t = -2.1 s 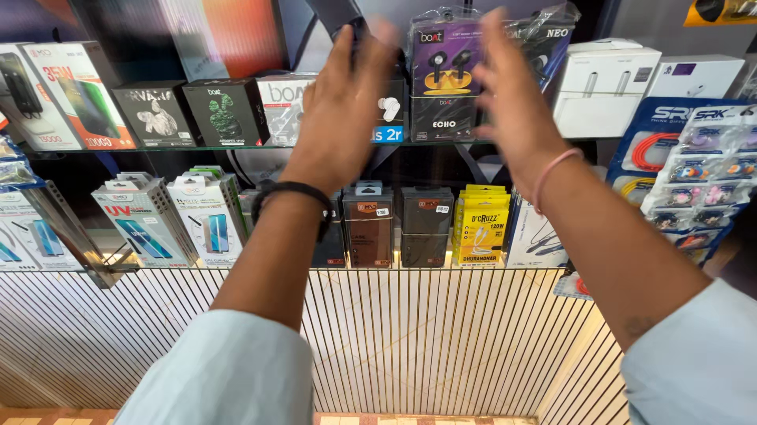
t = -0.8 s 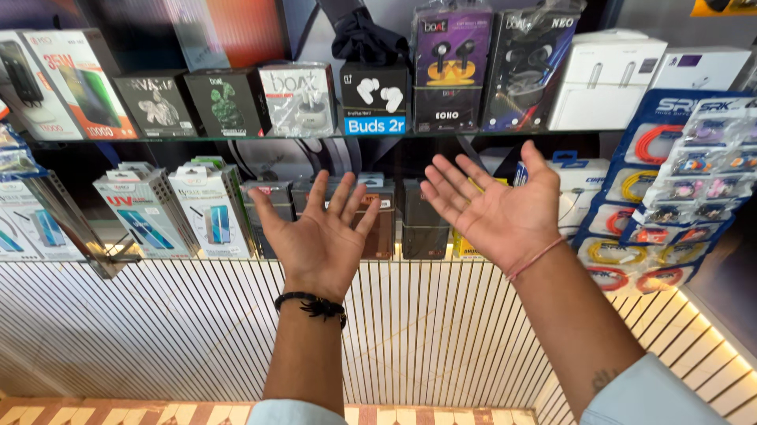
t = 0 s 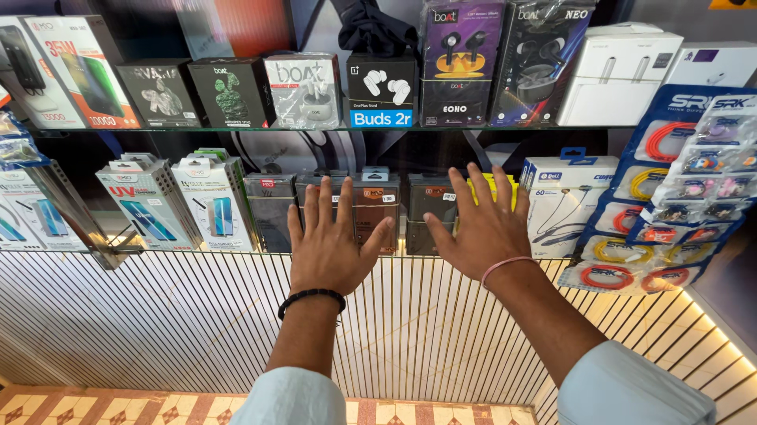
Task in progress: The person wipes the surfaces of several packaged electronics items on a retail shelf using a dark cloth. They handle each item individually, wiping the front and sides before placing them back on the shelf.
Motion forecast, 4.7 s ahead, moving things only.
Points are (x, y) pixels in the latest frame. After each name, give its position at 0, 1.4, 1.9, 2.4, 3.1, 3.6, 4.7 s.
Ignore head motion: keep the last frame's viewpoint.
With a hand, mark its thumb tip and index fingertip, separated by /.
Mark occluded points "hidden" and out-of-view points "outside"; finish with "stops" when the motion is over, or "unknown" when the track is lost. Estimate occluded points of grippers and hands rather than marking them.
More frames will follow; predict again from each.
dark navy cloth: (377, 32) (377, 32) (377, 32) (373, 18) (390, 174) (455, 326) (597, 232)
bundle of white and blue Curve earphone boxes: (561, 208) (561, 208) (561, 208) (561, 208) (561, 208) (561, 208) (629, 158)
left hand: (390, 222)/(343, 181) (297, 239)/(342, 260) (325, 255)/(349, 286) (332, 228)/(357, 254) (351, 145)/(394, 157) (450, 291)/(448, 293) (568, 195)/(530, 146)
right hand: (430, 219)/(457, 170) (430, 178)/(423, 202) (380, 51)/outside (391, 0)/outside (432, 114)/(426, 131) (460, 290)/(447, 299) (623, 229)/(624, 230)

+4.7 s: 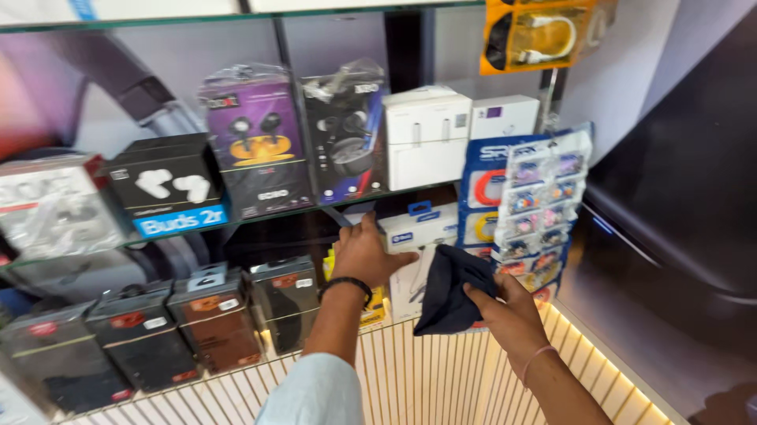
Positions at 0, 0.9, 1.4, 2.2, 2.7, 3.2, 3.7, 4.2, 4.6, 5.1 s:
dark navy cloth: (450, 292) (468, 275) (464, 279) (475, 288) (472, 333) (482, 357) (490, 356) (482, 308) (477, 320) (435, 403)
bundle of white and blue Curve earphone boxes: (416, 257) (435, 259) (444, 283) (438, 323) (410, 321) (427, 338) (421, 327) (435, 308) (399, 310) (422, 319)
left hand: (414, 260)/(369, 214) (427, 253)/(396, 223) (417, 258)/(394, 248) (374, 292)/(362, 284) (337, 293)/(348, 288) (407, 331)/(381, 330) (400, 324)/(366, 332) (414, 304)/(367, 304) (380, 305)/(344, 309) (398, 315)/(369, 320)
right hand: (470, 286)/(472, 284) (486, 269)/(487, 270) (465, 282)/(478, 259) (473, 271)/(477, 247) (465, 316)/(462, 293) (488, 322)/(483, 307) (483, 315)/(469, 320) (483, 275)/(463, 271) (489, 290)/(469, 289) (451, 387)/(431, 382)

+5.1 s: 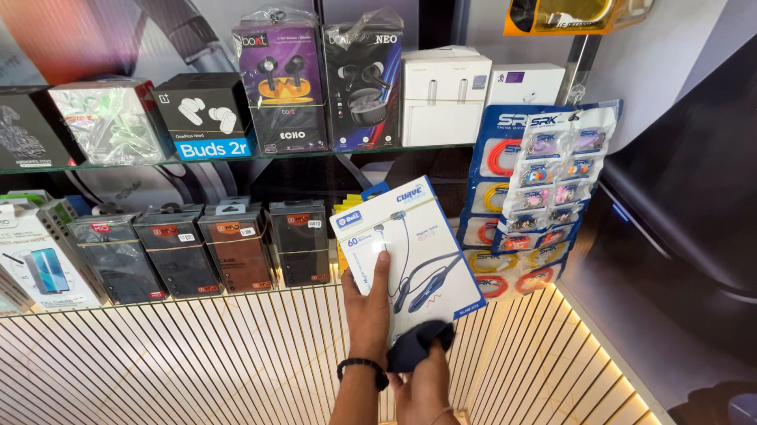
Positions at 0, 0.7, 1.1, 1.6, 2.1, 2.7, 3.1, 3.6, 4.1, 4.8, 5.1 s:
dark navy cloth: (416, 345) (398, 379) (500, 325) (474, 290) (436, 305) (423, 290) (434, 280) (436, 284) (392, 265) (402, 271) (376, 316)
bundle of white and blue Curve earphone boxes: (406, 260) (416, 277) (397, 273) (402, 285) (393, 262) (391, 324) (396, 312) (397, 312) (406, 312) (388, 293) (391, 274)
left hand: (386, 255)/(363, 261) (395, 269)/(367, 270) (379, 269)/(351, 271) (383, 280)/(359, 275) (416, 284)/(363, 264) (376, 316)/(382, 290) (358, 306)/(371, 291) (372, 293)/(354, 274) (371, 296)/(350, 275) (348, 278)/(338, 261) (350, 273)/(339, 257)
right hand: (433, 333)/(416, 327) (411, 350)/(395, 349) (515, 306)/(507, 304) (465, 262)/(462, 249) (402, 315)/(442, 272) (410, 279)/(424, 250) (422, 257)/(434, 256) (426, 260)/(441, 264) (407, 270)/(406, 231) (419, 272)/(408, 242) (404, 326)/(387, 290)

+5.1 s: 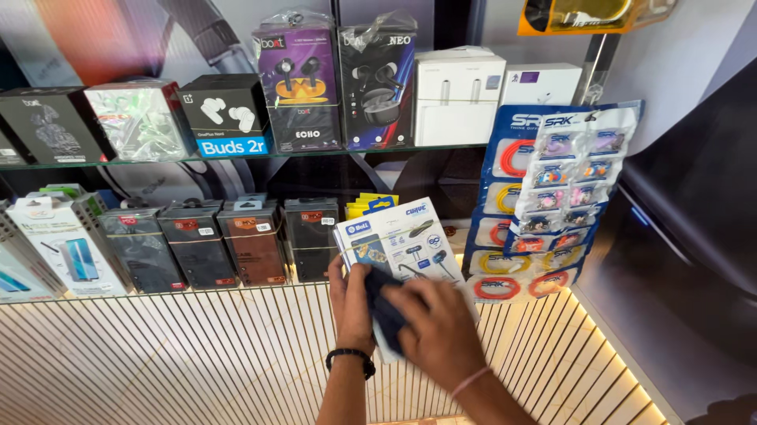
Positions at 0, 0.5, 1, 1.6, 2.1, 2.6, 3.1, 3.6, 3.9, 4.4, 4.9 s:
dark navy cloth: (386, 309) (474, 282) (469, 256) (473, 324) (412, 368) (506, 226) (399, 249) (455, 242) (491, 265) (431, 283) (457, 283)
bundle of white and blue Curve earphone boxes: (402, 269) (407, 289) (423, 289) (393, 264) (407, 260) (427, 262) (411, 291) (413, 286) (409, 291) (418, 260) (451, 243)
left hand: (362, 266)/(351, 251) (360, 273)/(360, 257) (397, 257)/(383, 262) (358, 244)/(353, 252) (366, 248)/(363, 256) (423, 266)/(381, 251) (429, 289)/(378, 263) (414, 291)/(371, 270) (400, 289)/(362, 274) (398, 288)/(376, 275) (463, 309)/(422, 269)
right hand: (413, 321)/(397, 284) (478, 262)/(476, 253) (477, 226)/(475, 223) (485, 299)/(467, 298) (436, 350)/(430, 345) (514, 247)/(523, 216) (430, 259)/(409, 233) (466, 239)/(452, 216) (490, 239)/(482, 234) (381, 300)/(438, 262) (424, 272)/(468, 264)

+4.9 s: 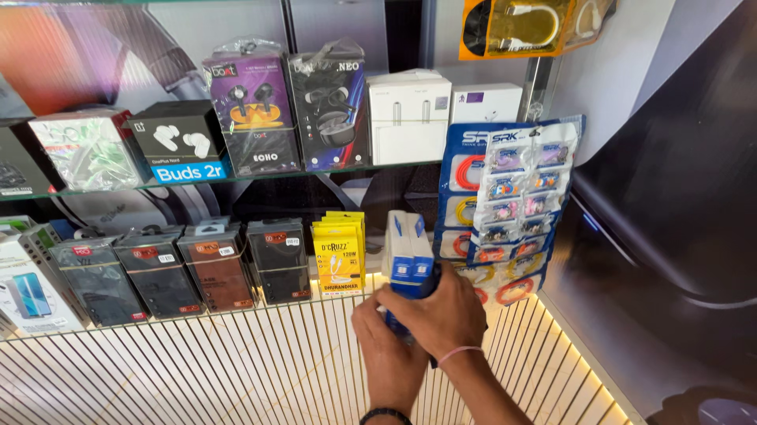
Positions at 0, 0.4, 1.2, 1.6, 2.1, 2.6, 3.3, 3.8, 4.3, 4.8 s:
dark navy cloth: (414, 301) (495, 285) (509, 283) (474, 304) (521, 295) (480, 315) (448, 322) (440, 311) stops
bundle of white and blue Curve earphone boxes: (408, 262) (440, 284) (411, 265) (395, 266) (391, 267) (428, 250) (432, 240) (426, 236) stops
SRK cable accessory display cards: (506, 210) (506, 210) (506, 210) (513, 207) (515, 207) (517, 199) (514, 212) stops
left hand: (424, 326)/(381, 290) (416, 304)/(367, 260) (392, 281)/(373, 249) (378, 280)/(359, 251) (372, 283)/(352, 253) (412, 265)/(392, 234) (418, 250)/(397, 217) (412, 248)/(388, 217) (405, 263)/(381, 229) (398, 278)/(378, 254)
right hand: (380, 292)/(424, 282) (461, 283)/(469, 257) (490, 228)/(478, 243) (455, 254)/(442, 254) (444, 281)/(458, 246) (467, 303)/(482, 272) (442, 282)/(462, 270) (435, 275)/(460, 261) (431, 280)/(458, 264) (431, 279)/(455, 266)

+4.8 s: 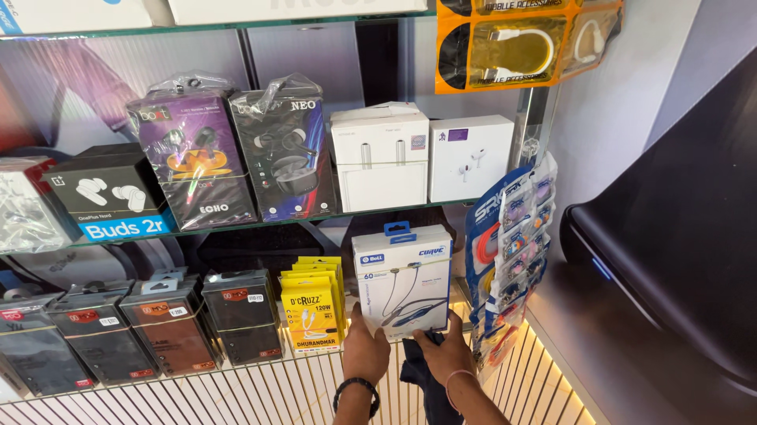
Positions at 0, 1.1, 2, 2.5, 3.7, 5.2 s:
dark navy cloth: (423, 375) (426, 376) (408, 380) (404, 406) (312, 359) (362, 382)
bundle of white and blue Curve earphone boxes: (403, 283) (404, 286) (400, 289) (388, 284) stops
stack of yellow D'Cruzz cable packs: (312, 307) (312, 307) (312, 307) (312, 307) (312, 307) (294, 350)
left hand: (378, 331)/(356, 301) (372, 337)/(360, 306) (373, 345)/(355, 315) (367, 353)/(351, 332) (267, 357)/(265, 361) (314, 378)/(281, 330)
right hand: (416, 332)/(444, 313) (420, 338)/(447, 314) (413, 340)/(455, 329) (402, 370)/(421, 374) (293, 331)/(326, 269) (312, 349)/(325, 312)

